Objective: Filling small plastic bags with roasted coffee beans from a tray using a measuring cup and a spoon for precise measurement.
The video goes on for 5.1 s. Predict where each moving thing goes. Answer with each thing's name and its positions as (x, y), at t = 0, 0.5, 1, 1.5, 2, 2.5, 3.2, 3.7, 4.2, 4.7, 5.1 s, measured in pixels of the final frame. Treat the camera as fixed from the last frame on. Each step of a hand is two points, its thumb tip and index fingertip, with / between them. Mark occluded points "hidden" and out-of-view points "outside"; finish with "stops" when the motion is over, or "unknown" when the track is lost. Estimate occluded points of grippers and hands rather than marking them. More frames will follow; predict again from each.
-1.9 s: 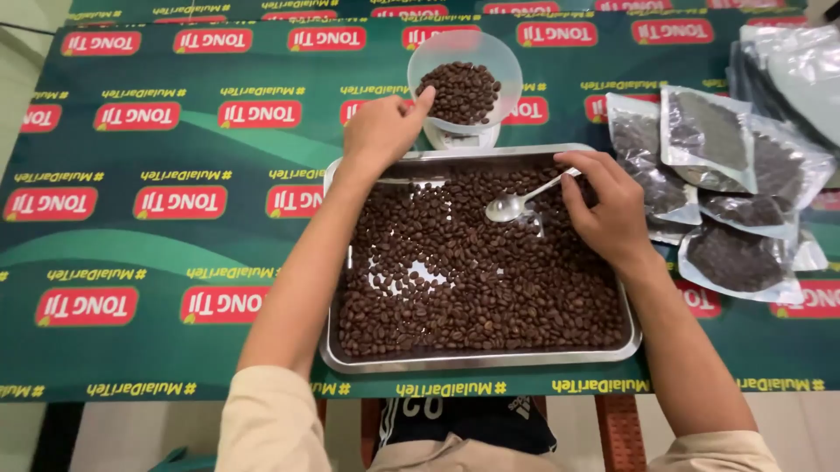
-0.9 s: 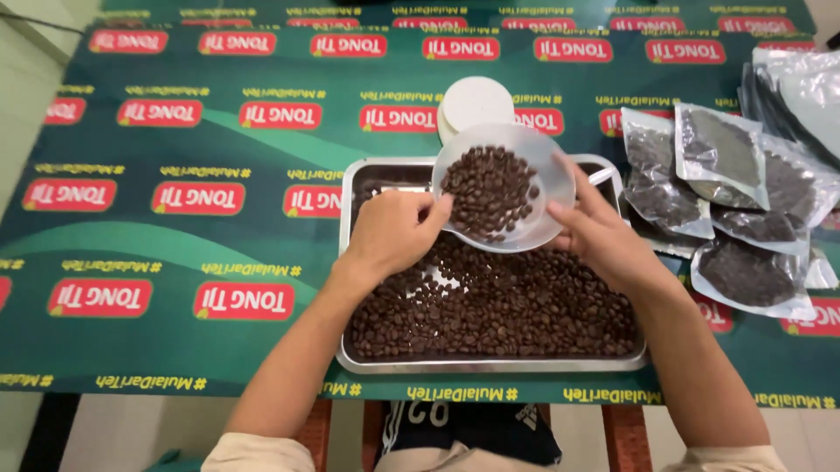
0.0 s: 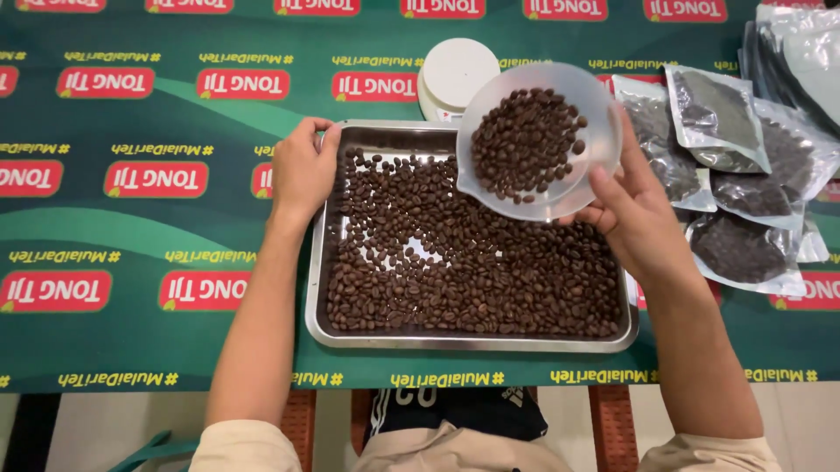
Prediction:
translucent plastic measuring bowl: (539, 140) (494, 176) (458, 131) (457, 129) (458, 131) (465, 130) (479, 140) (556, 89) (480, 59) (471, 64) (461, 63)
left hand: (335, 127)/(336, 136) (423, 159)/(422, 146) (391, 157)/(391, 122) (386, 143)/(389, 110) (390, 139)/(384, 100) (387, 147)/(380, 110) (417, 160)/(409, 125) (406, 153)/(391, 105) (419, 179)/(408, 135) (408, 175)/(399, 132) (336, 171)/(375, 120)
right hand: (591, 171)/(612, 103) (555, 193)/(557, 142) (541, 208)/(541, 146) (529, 216)/(527, 155) (527, 221)/(520, 164) (547, 212)/(543, 168) (540, 200)/(558, 150) (552, 172)/(579, 155) (495, 127)/(516, 111) (487, 118)/(504, 107) (487, 118)/(491, 111)

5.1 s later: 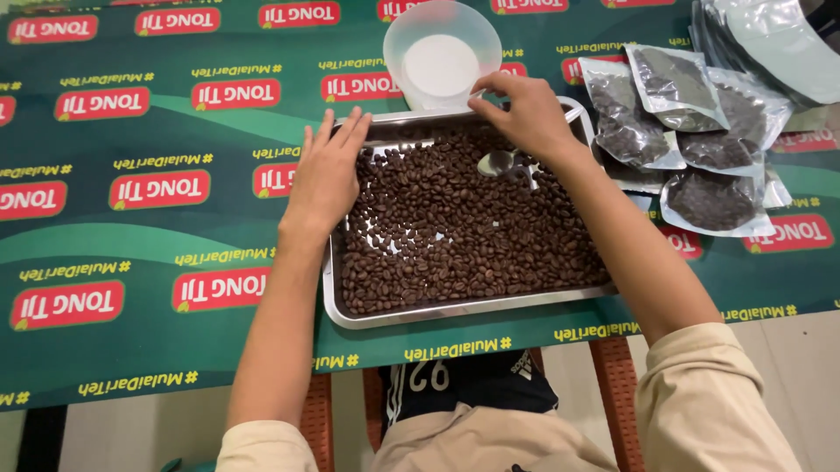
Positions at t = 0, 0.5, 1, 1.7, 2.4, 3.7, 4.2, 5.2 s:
metal spoon: (513, 155) (513, 155) (522, 148) (526, 158) (517, 160) (519, 199) (517, 198) (538, 191)
left hand: (335, 165)/(368, 114) (334, 174)/(370, 118) (354, 157)/(371, 120) (373, 159)/(372, 120) (383, 154)/(373, 118) (432, 145)/(436, 150) (426, 153)/(414, 150) (76, 233)/(74, 232)
right hand: (471, 102)/(474, 96) (489, 91)/(495, 54) (533, 166)/(534, 155) (533, 150)/(538, 143) (544, 169)/(523, 155) (526, 171)/(528, 160) (525, 170)/(523, 160) (522, 167)/(513, 149)

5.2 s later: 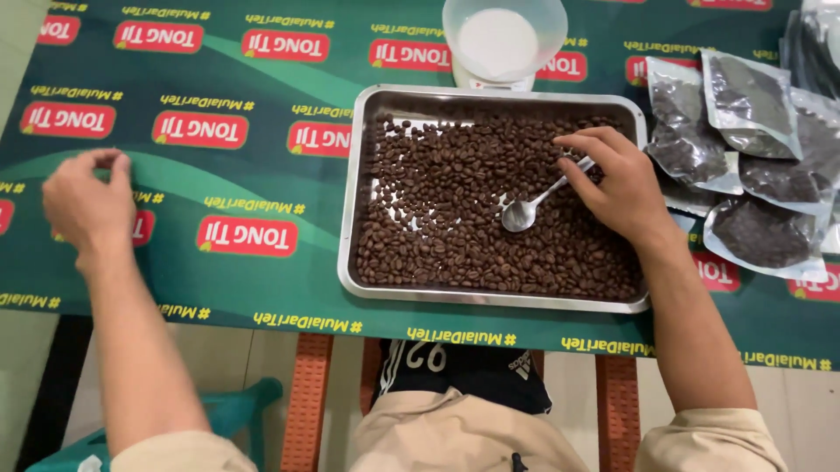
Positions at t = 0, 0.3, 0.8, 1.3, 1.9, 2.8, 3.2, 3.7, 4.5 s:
clear zip pouch of coffee beans: (751, 104) (751, 104) (759, 98) (756, 99) (510, 232) (479, 187) (464, 186) (463, 190) (461, 194)
left hand: (122, 159)/(121, 157) (276, 151)/(266, 137) (592, 242)/(603, 204) (623, 226)/(621, 196) (491, 267)/(509, 236) (552, 212)/(493, 210) (518, 186)/(503, 214) (513, 196)/(500, 210) (510, 197)/(488, 212)
right hand: (564, 162)/(557, 142) (597, 151)/(592, 135) (754, 149)/(792, 82) (811, 128)/(802, 100) (567, 265)/(661, 200) (559, 229)/(546, 193) (516, 212)/(527, 180) (517, 214)/(518, 184) (519, 218)/(507, 198)

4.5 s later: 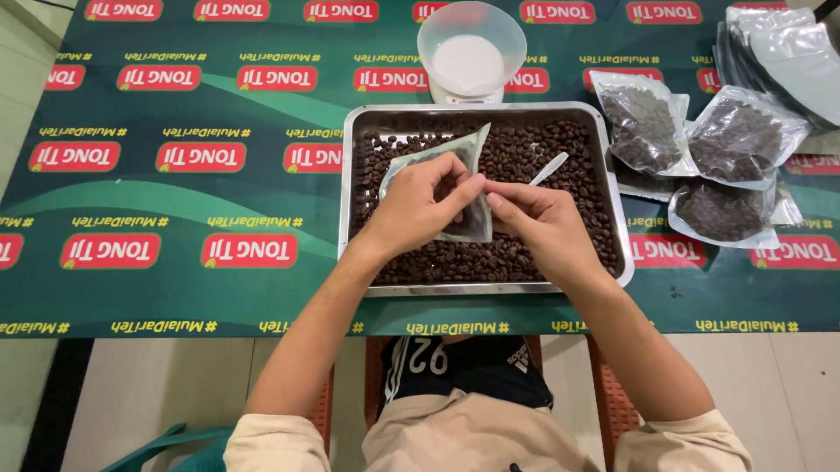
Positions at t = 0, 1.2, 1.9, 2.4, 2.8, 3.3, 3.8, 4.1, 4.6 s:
left hand: (481, 178)/(463, 195) (478, 186)/(465, 186) (480, 183)/(469, 184) (485, 189)/(476, 185) (483, 192)/(465, 202) (485, 216)/(461, 202) (479, 208)/(465, 210) (480, 205)/(464, 209) (478, 194)/(455, 211)
right hand: (492, 198)/(480, 184) (485, 194)/(475, 180) (488, 204)/(484, 192) (491, 213)/(492, 191) (485, 215)/(496, 188) (481, 206)/(504, 191) (486, 217)/(499, 191) (485, 215)/(498, 196) (474, 211)/(482, 212)

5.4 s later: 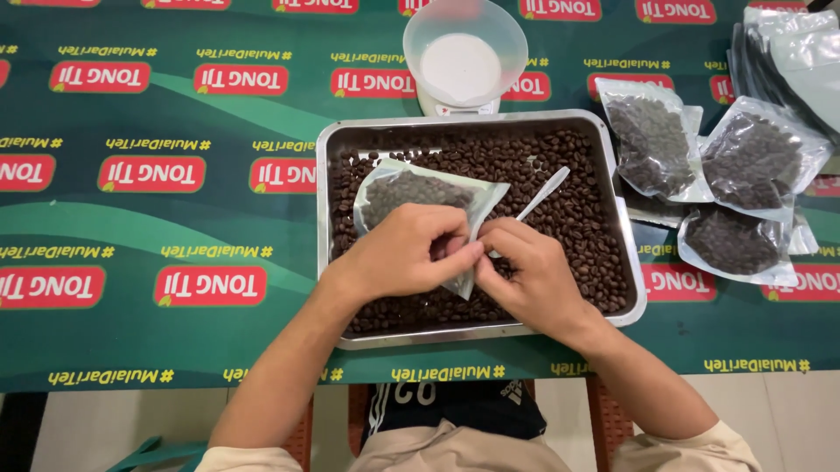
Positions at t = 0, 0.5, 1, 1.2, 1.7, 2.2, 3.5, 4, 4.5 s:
clear zip pouch of coffee beans: (428, 215) (423, 209) (423, 200) (423, 198) (420, 203) (421, 202) (471, 179) (469, 179) (433, 176)
left hand: (478, 247)/(445, 256) (467, 244)/(442, 262) (453, 231)/(435, 242) (445, 221)/(429, 237) (456, 227)/(443, 240) (470, 233)/(452, 241) (434, 216)/(400, 114) (428, 178)/(418, 130) (400, 146)/(418, 153)
right hand: (473, 247)/(478, 262) (460, 261)/(469, 262) (490, 236)/(499, 248) (497, 228)/(504, 238) (470, 244)/(474, 251) (466, 241)/(476, 214) (512, 216)/(529, 189) (500, 221)/(519, 182) (511, 232)/(505, 221)

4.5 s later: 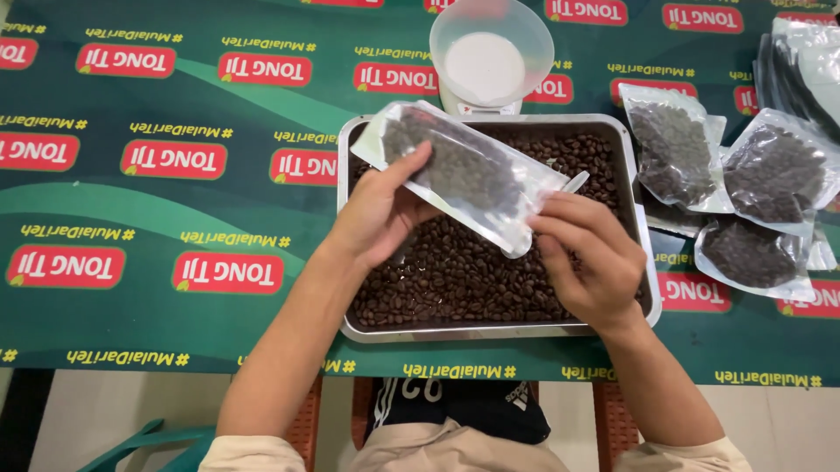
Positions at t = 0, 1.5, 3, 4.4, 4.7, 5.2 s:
clear zip pouch of coffee beans: (459, 174) (452, 143) (455, 137) (455, 128) stops
left hand: (428, 142)/(443, 150) (467, 198)/(447, 141) (459, 184)/(438, 131) (462, 187)/(444, 126) stops
right hand: (536, 233)/(530, 222) (541, 206)/(517, 194) (543, 212)/(515, 186) (544, 214)/(514, 195) stops

